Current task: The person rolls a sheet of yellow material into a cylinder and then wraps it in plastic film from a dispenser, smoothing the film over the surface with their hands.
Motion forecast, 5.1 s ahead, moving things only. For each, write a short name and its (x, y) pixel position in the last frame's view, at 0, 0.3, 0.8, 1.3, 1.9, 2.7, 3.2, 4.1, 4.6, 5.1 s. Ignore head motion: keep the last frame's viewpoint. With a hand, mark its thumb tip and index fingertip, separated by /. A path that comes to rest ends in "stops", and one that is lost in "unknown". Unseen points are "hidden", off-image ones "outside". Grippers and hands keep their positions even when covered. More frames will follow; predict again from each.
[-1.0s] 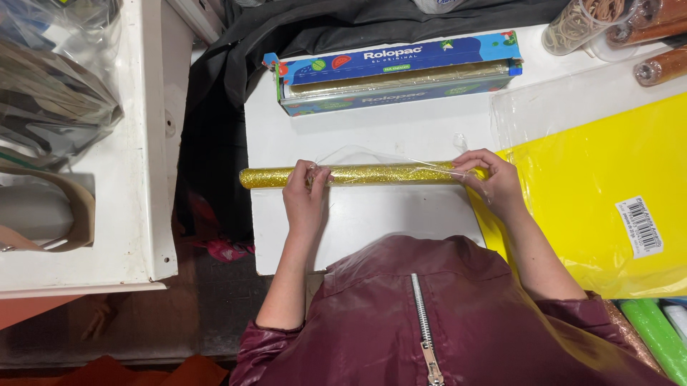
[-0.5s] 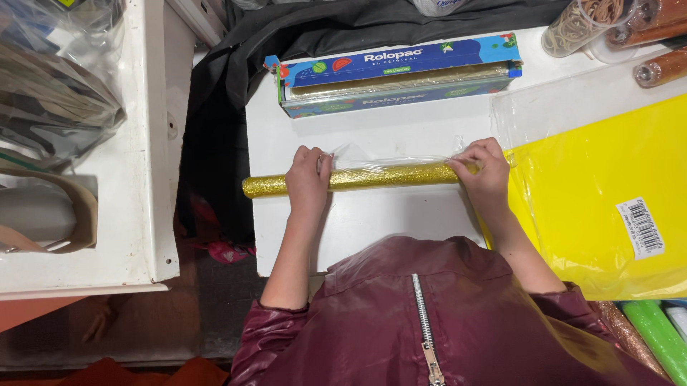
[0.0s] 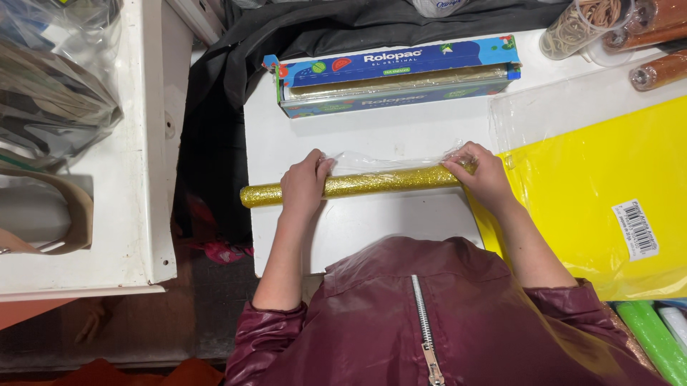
gold glitter roll: (360, 184) (361, 192) (360, 207) (358, 205) (359, 203) (367, 215) (378, 208) (376, 205) (392, 204) (400, 217)
clear plastic film piece: (391, 166) (390, 180) (390, 198) (389, 186) (389, 183) hidden hidden hidden hidden hidden
left hand: (331, 160)/(324, 173) (347, 203)/(329, 184) (328, 194)/(326, 208) (328, 186)/(322, 202) (392, 210)/(395, 186) (351, 235)/(353, 213) (354, 227)/(350, 212) (351, 220)/(350, 201) (361, 243)/(371, 223) (368, 255)/(378, 225)
right hand: (446, 162)/(453, 163) (448, 180)/(449, 172) (440, 188)/(449, 189) (439, 182)/(449, 186) (439, 184)/(449, 180) (437, 207)/(439, 191) (468, 184)/(453, 162) (482, 178)/(487, 175) (484, 162)/(509, 137) (476, 149)/(469, 167)

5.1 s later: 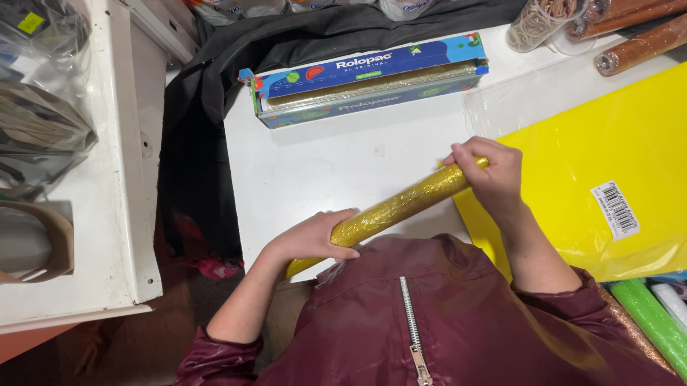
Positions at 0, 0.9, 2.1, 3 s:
gold glitter roll: (384, 214) (395, 202) (413, 166) (632, 74)
left hand: (356, 255)/(365, 225) (354, 257)/(369, 239) (345, 219)/(343, 192) (419, 202)/(395, 153)
right hand: (451, 142)/(446, 160) (495, 156)/(516, 117) (491, 144)/(498, 107) (547, 134)/(570, 122)

